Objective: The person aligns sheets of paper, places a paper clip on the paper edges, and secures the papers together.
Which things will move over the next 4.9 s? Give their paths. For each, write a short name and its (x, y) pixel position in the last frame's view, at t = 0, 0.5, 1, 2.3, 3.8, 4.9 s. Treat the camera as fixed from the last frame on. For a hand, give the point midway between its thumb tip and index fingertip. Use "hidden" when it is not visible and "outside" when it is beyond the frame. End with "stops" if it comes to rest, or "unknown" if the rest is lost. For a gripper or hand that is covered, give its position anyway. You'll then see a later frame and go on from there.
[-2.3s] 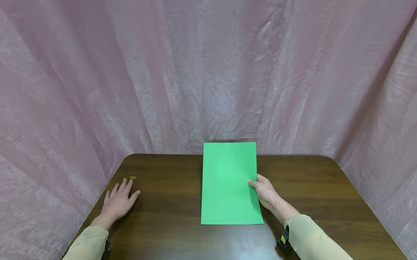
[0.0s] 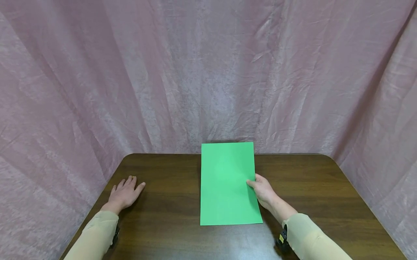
yellow paper clip: hidden hidden hidden (175, 176) (187, 179) (186, 182)

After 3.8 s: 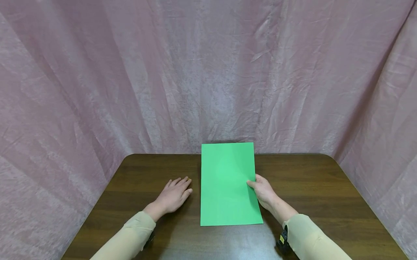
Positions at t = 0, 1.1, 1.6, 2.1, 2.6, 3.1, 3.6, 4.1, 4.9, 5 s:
yellow paper clip: (188, 179) (186, 182) (186, 182) (187, 182) (187, 182) (186, 182) (183, 175) (180, 174) stops
left hand: (190, 185) (184, 181) (185, 181) (185, 181) (185, 181) (185, 182) (181, 176) (179, 173) stops

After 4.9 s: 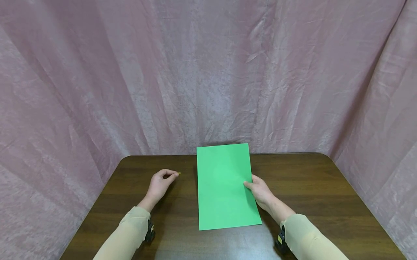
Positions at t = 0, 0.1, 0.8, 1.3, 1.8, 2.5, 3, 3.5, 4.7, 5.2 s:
yellow paper clip: (178, 174) (178, 173) (181, 170) (181, 167) (183, 168) (184, 166) (187, 163) (188, 161) (191, 152) (191, 151)
left hand: (176, 174) (176, 173) (178, 170) (179, 167) (181, 167) (182, 164) (184, 160) (185, 158) (187, 149) (188, 148)

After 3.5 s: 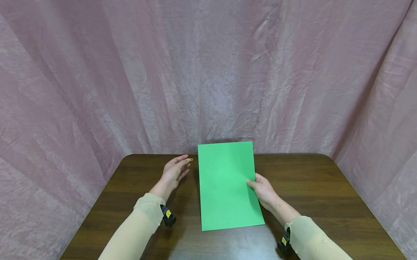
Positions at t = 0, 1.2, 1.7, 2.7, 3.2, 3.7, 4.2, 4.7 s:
yellow paper clip: (190, 160) (193, 151) stops
left hand: (187, 157) (189, 148) (190, 147) stops

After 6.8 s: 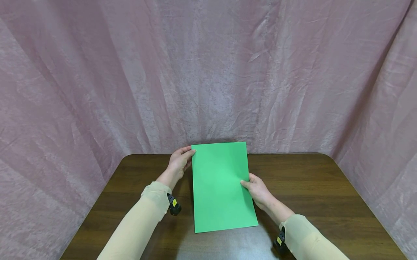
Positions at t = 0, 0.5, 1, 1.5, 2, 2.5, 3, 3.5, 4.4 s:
left hand: (192, 148) (192, 149) (193, 149) (193, 149) (193, 147) (193, 148) (188, 145) (183, 148) (186, 165)

